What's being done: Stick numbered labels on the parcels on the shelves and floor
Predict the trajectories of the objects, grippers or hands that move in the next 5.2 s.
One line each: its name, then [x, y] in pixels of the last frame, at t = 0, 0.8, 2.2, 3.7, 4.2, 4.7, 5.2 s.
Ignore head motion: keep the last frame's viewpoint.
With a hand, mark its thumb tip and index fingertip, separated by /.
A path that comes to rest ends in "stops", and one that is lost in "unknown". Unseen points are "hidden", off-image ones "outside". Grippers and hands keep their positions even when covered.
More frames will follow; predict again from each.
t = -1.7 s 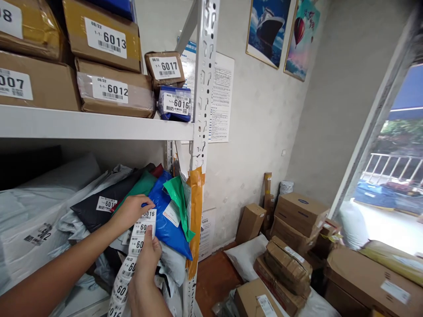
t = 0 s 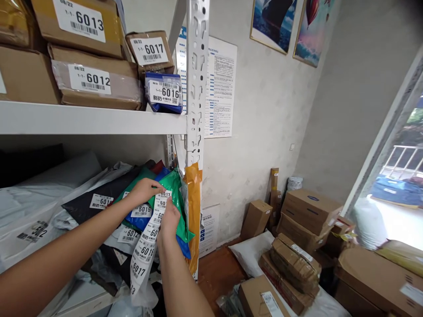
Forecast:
strip of numbered labels: [147, 247] [176, 302] hidden hidden hidden hidden hidden
green mailer bag: [173, 189] [171, 207] [179, 231] hidden hidden hidden hidden
left hand: [167, 188]/[164, 192] [171, 190]/[164, 169] unknown
right hand: [167, 196]/[161, 201] [198, 237]/[201, 247] unknown

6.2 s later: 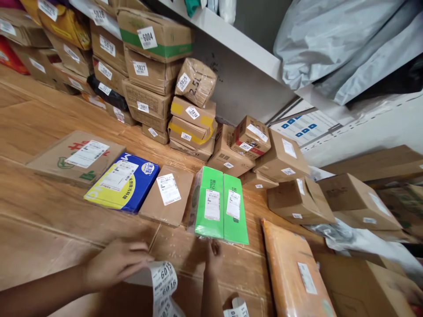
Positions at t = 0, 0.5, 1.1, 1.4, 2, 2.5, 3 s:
strip of numbered labels: [162, 281] [150, 267] [148, 266] [128, 284] [122, 282] [114, 284] [99, 288]
right hand: [210, 239]/[211, 244] [205, 239]/[195, 242] [154, 227]/[157, 219] [140, 243]/[141, 245] [164, 225]/[164, 236] [119, 237]/[122, 237] [115, 230]/[113, 232]

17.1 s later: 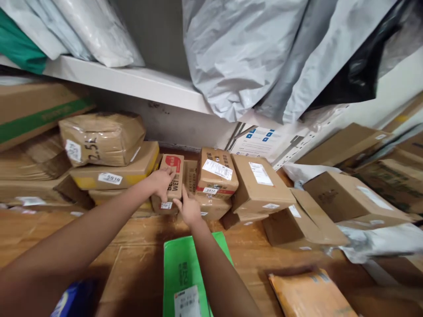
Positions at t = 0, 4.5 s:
brown cardboard box with black lettering: [169, 183] [164, 212]
right hand: [174, 199]/[181, 186] [197, 174]/[229, 169]

